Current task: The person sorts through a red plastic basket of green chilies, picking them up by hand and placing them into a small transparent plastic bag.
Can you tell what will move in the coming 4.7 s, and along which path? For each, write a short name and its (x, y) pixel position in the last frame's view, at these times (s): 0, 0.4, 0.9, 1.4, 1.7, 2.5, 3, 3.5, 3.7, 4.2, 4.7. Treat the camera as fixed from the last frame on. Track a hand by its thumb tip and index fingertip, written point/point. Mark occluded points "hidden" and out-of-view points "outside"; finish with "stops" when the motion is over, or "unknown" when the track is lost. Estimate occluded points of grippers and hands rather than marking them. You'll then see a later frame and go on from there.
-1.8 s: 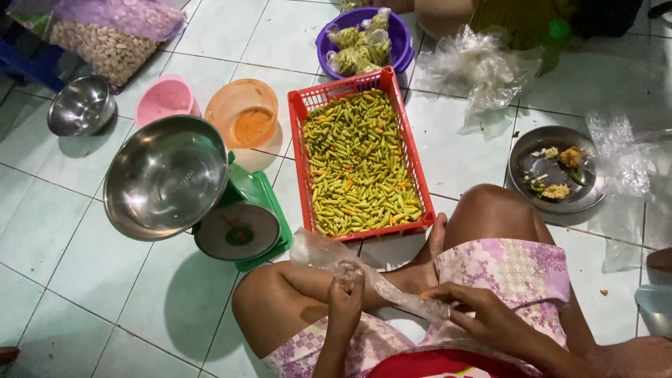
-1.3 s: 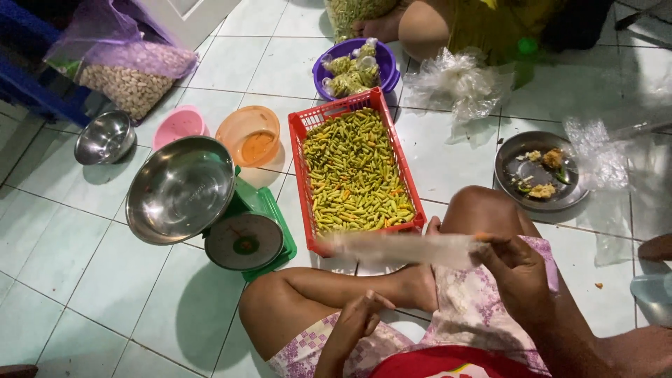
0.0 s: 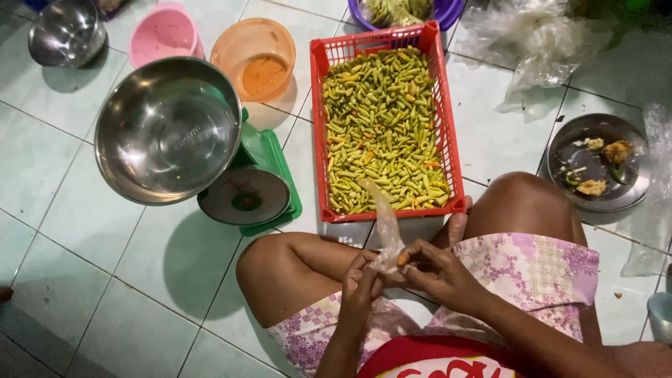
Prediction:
small transparent plastic bag: (387, 239) (387, 228) (385, 212) (375, 193) (362, 186) (368, 179) (375, 164) (369, 151) (369, 152) (377, 159) (377, 167)
left hand: (375, 267)/(379, 264) (392, 258)/(398, 252) (364, 235)/(375, 231) (376, 222)/(378, 231) (368, 214)/(367, 223) (375, 208)/(370, 207) (393, 196)/(393, 181) (382, 188)/(381, 179) (382, 184)/(380, 181) (394, 196)/(394, 185) (382, 195)/(383, 178)
right hand: (410, 274)/(400, 265) (412, 232)/(413, 220) (396, 210)/(394, 186) (396, 220)/(375, 198) (388, 192)/(363, 166) (402, 158)/(390, 143) (390, 160)/(385, 157) (383, 154)/(382, 157) (392, 166)/(380, 158) (404, 172)/(385, 157) (391, 167)/(380, 162)

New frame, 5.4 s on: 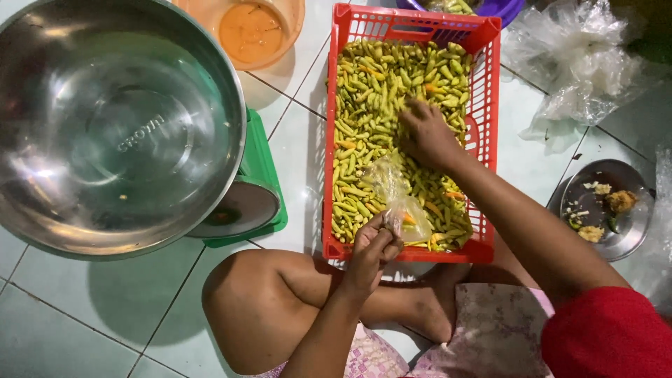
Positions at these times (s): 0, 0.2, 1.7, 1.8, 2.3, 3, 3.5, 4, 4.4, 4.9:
small transparent plastic bag: (398, 200) (399, 200) (399, 209) (399, 221) (392, 216) (379, 219) (382, 219) (395, 200) (401, 221) (400, 224)
left hand: (395, 233)/(399, 225) (397, 232)/(399, 225) (405, 232)/(408, 234) (408, 235)/(410, 240) (400, 232)/(404, 239) (401, 233)/(408, 237) (407, 234)/(414, 238) (409, 238)/(419, 233) (398, 234)/(405, 235) (396, 234)/(400, 235)
right hand: (401, 140)/(398, 119) (426, 161)/(422, 145) (447, 186)/(428, 184) (444, 154)/(429, 147) (414, 192)/(407, 173) (417, 219)/(404, 208) (429, 229)/(408, 206) (437, 219)/(413, 183) (441, 176)/(428, 169) (446, 225)/(440, 218)

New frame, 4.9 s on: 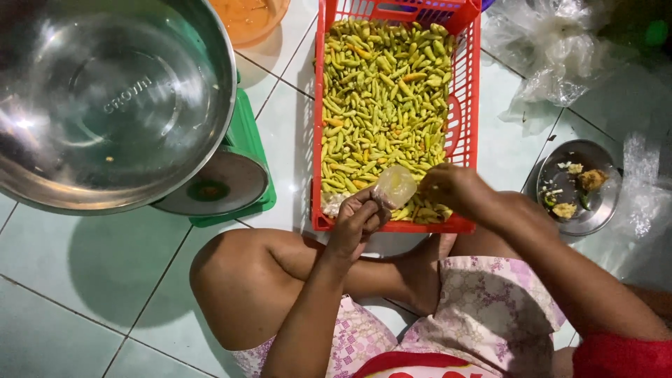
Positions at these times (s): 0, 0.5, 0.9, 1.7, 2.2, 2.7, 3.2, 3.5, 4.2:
small transparent plastic bag: (386, 192) (381, 194) (369, 196) (378, 179) (390, 187) (388, 186) (379, 194) (377, 183) (421, 209)
left hand: (382, 202)/(387, 202) (390, 206)/(397, 208) (397, 205)/(402, 210) (390, 211)/(395, 203) (385, 207)/(392, 204) (379, 208)/(392, 203) (383, 209)/(389, 210) (379, 211)/(387, 210) (378, 224)/(381, 179)
right hand: (430, 200)/(424, 193) (428, 198)/(423, 201) (425, 193)/(417, 203) (437, 188)/(410, 180) (415, 163)/(408, 156) (446, 187)/(436, 178) (415, 201)/(406, 195) (419, 191)/(401, 186) (447, 200)/(442, 194)

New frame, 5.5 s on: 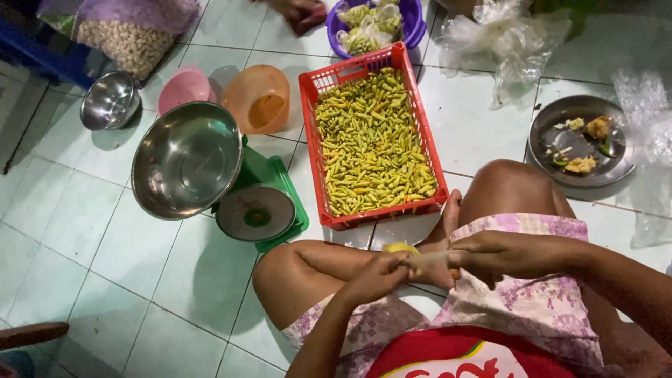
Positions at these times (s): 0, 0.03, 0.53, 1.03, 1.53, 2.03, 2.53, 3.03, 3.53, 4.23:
small transparent plastic bag: (410, 255) (412, 258) (405, 243) (462, 266) (409, 237) (413, 251) (400, 236) (395, 242) (410, 250) (404, 250)
left hand: (406, 270)/(414, 276) (406, 272)/(415, 276) (414, 258)/(417, 257) (419, 298)/(432, 301) (404, 279)/(412, 285) (402, 263)/(413, 269) (405, 259)/(409, 256) (409, 269)/(414, 269) (412, 279)/(418, 286) (403, 274)/(410, 279)
right hand: (457, 258)/(467, 283) (463, 255)/(472, 283) (452, 291)/(435, 292) (439, 243)/(427, 242) (435, 250)/(417, 245) (424, 275)/(417, 259) (413, 266)/(409, 242) (416, 252)/(414, 250) (431, 279)/(427, 252) (415, 284)/(414, 242)

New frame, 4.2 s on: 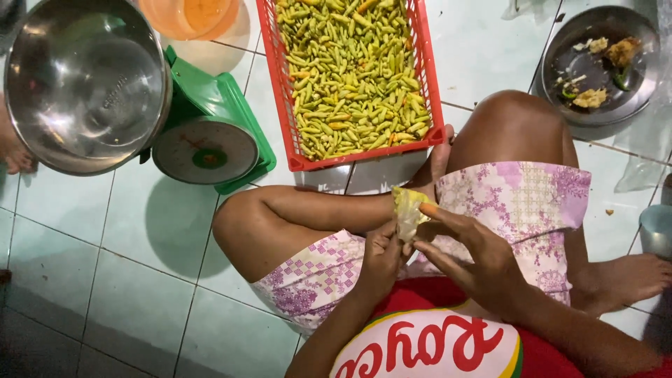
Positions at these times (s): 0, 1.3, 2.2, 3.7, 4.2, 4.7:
small transparent plastic bag: (410, 210) outside hidden hidden hidden hidden
small transparent plastic bag: hidden hidden outside (379, 209) (410, 217) (338, 69)
left hand: (405, 233)/(414, 240) (365, 199)/(377, 196) (388, 199)/(395, 198) (368, 214)/(376, 210) (369, 208)/(372, 203) (362, 214)/(351, 186)
right hand: (423, 256)/(428, 211) outside outside (429, 239)/(417, 234) (390, 207)/(370, 181) (387, 202)/(375, 198)

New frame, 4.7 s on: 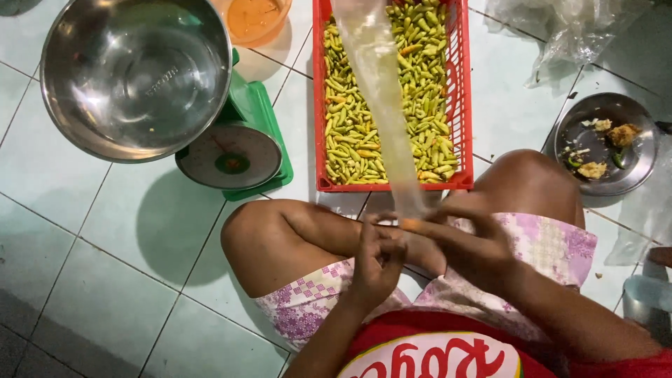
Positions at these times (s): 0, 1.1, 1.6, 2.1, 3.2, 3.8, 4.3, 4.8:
small transparent plastic bag: (380, 100) (388, 206) (354, 175) (354, 148) (362, 144) (376, 143) stops
left hand: (403, 242)/(394, 213) (368, 252)/(381, 251) (358, 209)/(349, 220) (374, 179)/(372, 186) (382, 163)/(376, 166) (384, 163)/(382, 166) stops
right hand: (430, 234)/(423, 228) (398, 205)/(377, 211) (368, 132)/(369, 109) (403, 141)/(392, 129) (404, 151)/(395, 140) (410, 142)/(399, 140) (409, 127)/(400, 113) (418, 144)/(399, 133)

